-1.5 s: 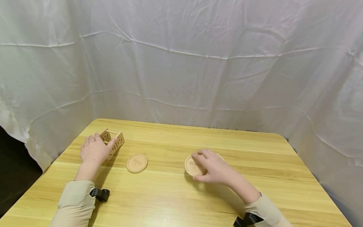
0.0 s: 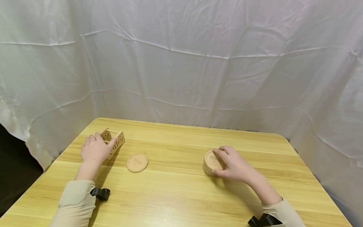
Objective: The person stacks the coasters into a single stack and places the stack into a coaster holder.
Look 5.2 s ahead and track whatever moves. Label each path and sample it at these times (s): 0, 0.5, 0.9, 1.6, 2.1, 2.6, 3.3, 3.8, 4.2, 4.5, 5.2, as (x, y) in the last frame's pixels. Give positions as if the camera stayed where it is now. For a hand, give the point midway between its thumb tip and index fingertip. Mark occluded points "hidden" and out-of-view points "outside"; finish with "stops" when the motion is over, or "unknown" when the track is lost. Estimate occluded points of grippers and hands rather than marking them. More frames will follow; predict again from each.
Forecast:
right hand: (214, 160) (216, 159) (215, 160) (215, 159) (215, 159) (215, 159) (206, 157) (195, 159) (186, 161) (179, 162) (165, 163)

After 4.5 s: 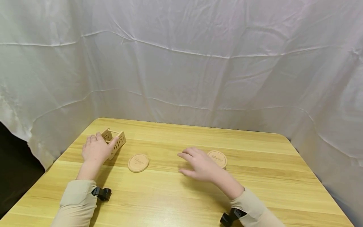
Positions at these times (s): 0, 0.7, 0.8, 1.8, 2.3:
right hand: (179, 162) (166, 163) (164, 164) (148, 161) (143, 162)

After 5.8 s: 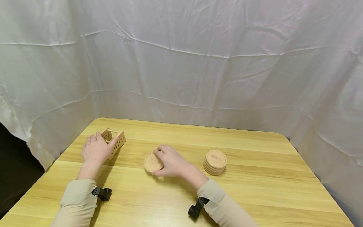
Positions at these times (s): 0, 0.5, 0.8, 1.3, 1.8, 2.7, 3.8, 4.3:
round wooden coaster: (154, 163) (159, 163) (162, 163) (170, 163) (177, 163) (196, 159) (213, 155) (217, 155)
right hand: (154, 162) (159, 162) (163, 162) (170, 162) (177, 163) (196, 160) (213, 155) (217, 155)

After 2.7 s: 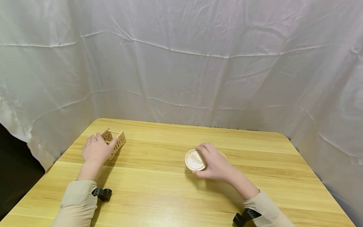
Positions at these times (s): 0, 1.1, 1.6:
round wooden coaster: (196, 160) (213, 155) (217, 156)
right hand: (195, 161) (213, 156) (217, 155)

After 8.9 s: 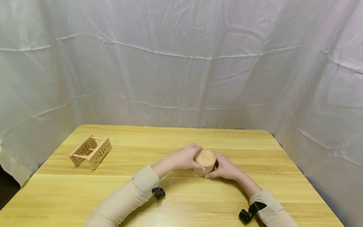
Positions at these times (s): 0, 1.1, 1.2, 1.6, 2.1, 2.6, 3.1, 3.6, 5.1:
round wooden coaster: (205, 158) (202, 155) (202, 155) (202, 151) (201, 147) (200, 142) (200, 138) (199, 137) (175, 144)
stack of wooden coasters: (204, 163) (203, 161) (204, 162) (205, 158) (205, 154) (206, 148) (207, 143) (206, 143) (183, 145)
left hand: (205, 158) (203, 156) (203, 156) (203, 154) (202, 149) (201, 145) (201, 141) (200, 141) (177, 145)
right hand: (205, 164) (206, 164) (206, 164) (208, 161) (211, 156) (212, 150) (214, 144) (213, 144) (189, 144)

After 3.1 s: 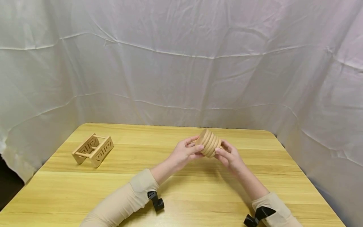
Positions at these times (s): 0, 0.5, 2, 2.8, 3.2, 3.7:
round wooden coaster: (202, 137) (201, 137) (176, 143) (157, 139) (149, 133) (136, 126)
stack of wooden coasters: (209, 143) (207, 143) (184, 145) (164, 141) (156, 136) (143, 128)
left hand: (203, 141) (202, 141) (178, 145) (159, 141) (150, 137) (138, 131)
right hand: (215, 144) (215, 144) (191, 144) (171, 139) (163, 135) (150, 128)

